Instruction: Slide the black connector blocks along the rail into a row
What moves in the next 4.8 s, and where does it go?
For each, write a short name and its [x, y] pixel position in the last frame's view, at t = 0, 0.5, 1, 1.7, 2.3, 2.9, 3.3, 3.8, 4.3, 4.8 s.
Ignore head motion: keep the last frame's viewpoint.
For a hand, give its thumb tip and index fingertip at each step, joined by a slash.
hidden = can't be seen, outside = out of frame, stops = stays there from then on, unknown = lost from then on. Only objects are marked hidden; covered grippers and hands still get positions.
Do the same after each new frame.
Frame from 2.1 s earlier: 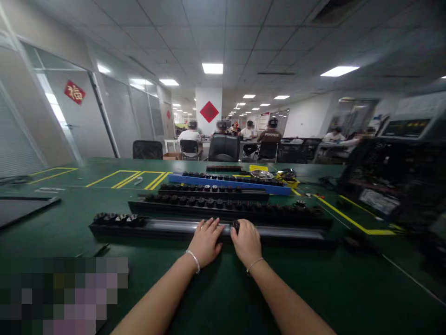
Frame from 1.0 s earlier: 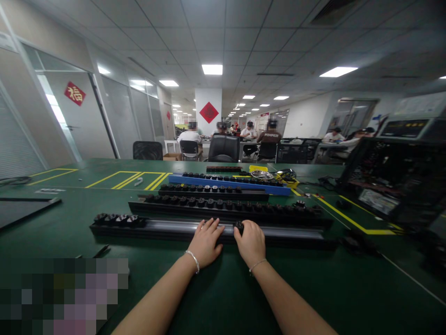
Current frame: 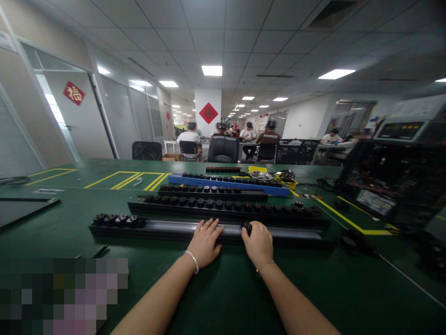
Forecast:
black connector block: [247, 227] [251, 227] [252, 228] [255, 227] [258, 228] [261, 228] [263, 228] [266, 228] stops
right hand: [246, 228]/[249, 226] [249, 229]/[251, 226] [250, 229]/[252, 226] [253, 229]/[255, 226] [256, 229]/[258, 226] [258, 229]/[261, 227] [261, 229]/[263, 227] [263, 229]/[265, 228] stops

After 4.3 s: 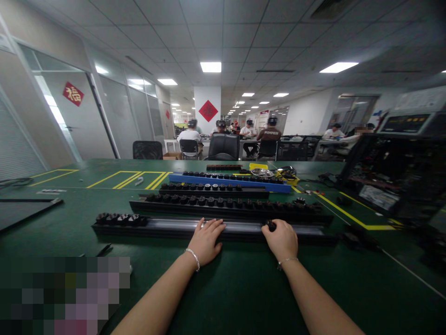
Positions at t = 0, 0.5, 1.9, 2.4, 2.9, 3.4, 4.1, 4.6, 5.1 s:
black connector block: [271, 225] [271, 226] [276, 225] [281, 225] [282, 226] [287, 226] [292, 226] [295, 227] [297, 226]
right hand: [268, 225]/[270, 224] [268, 226]/[270, 224] [273, 225]/[278, 227] [277, 225]/[282, 227] [278, 226]/[284, 227] [282, 226]/[287, 227] [287, 226]/[293, 227] [289, 226]/[295, 227] [291, 226]/[298, 227]

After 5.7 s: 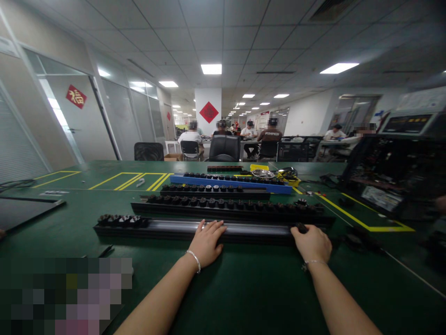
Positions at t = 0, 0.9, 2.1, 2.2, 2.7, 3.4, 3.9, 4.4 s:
black connector block: [302, 228] [306, 229] [314, 229] [316, 229] [319, 229] [328, 231] [331, 232] [338, 233]
right hand: [294, 227]/[302, 229] [300, 227]/[307, 229] [308, 228]/[315, 229] [308, 228]/[315, 229] [311, 227]/[318, 230] [318, 228]/[327, 230] [321, 228]/[329, 230] [325, 227]/[335, 231]

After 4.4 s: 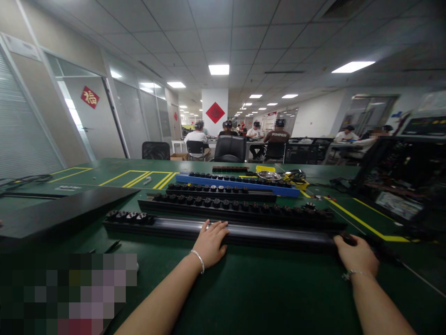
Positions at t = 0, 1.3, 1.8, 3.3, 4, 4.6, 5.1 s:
black connector block: [349, 240] [361, 241] [367, 243] hidden hidden hidden hidden
black connector block: [150, 220] [150, 220] [150, 220] [147, 218] [152, 218] [156, 219] [160, 219]
left hand: [225, 246]/[230, 234] [225, 247]/[230, 234] [209, 222]/[209, 214] [151, 218]/[142, 217] [156, 218]/[149, 217] [160, 218]/[153, 217] [166, 218]/[159, 217]
right hand: [335, 233]/[346, 238] [349, 235]/[357, 239] [353, 241]/[367, 241] [295, 230]/[288, 226] stops

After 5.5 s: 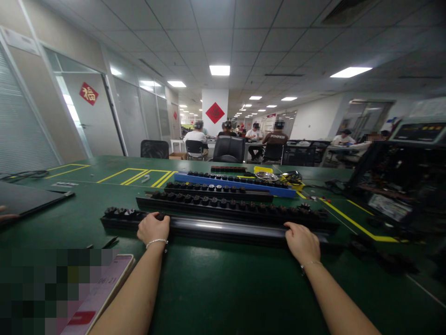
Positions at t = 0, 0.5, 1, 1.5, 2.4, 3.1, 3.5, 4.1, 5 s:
black connector block: [160, 217] [162, 216] [166, 216] [168, 217] [177, 215] [179, 215] [180, 215] [185, 216] [188, 216]
left hand: [166, 215]/[159, 214] [168, 216]/[160, 214] [170, 216]/[164, 215] [173, 216]/[167, 215] [181, 215]/[175, 213] [184, 215]/[177, 214] [184, 215]/[178, 214] [190, 216]/[184, 214] [191, 218]/[187, 219]

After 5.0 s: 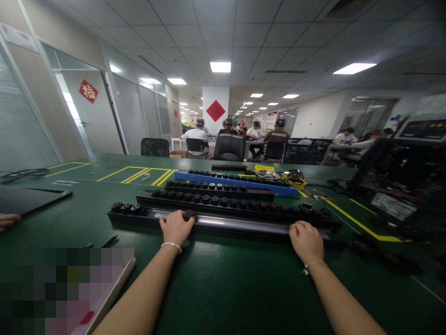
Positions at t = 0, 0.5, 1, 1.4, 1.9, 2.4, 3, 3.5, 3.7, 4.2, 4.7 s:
black connector block: [188, 215] [191, 216] [194, 215] [196, 216] [198, 215] [199, 216] [204, 217] [206, 217] [207, 217] [209, 218] [211, 218]
left hand: [191, 217]/[187, 218] [194, 218]/[189, 218] [197, 218]/[192, 219] [198, 219]/[193, 219] [199, 219]/[194, 218] [200, 219]/[195, 218] [203, 221]/[200, 218] [205, 221]/[202, 218] [206, 222]/[202, 218] [208, 224]/[205, 219] [209, 225]/[207, 220]

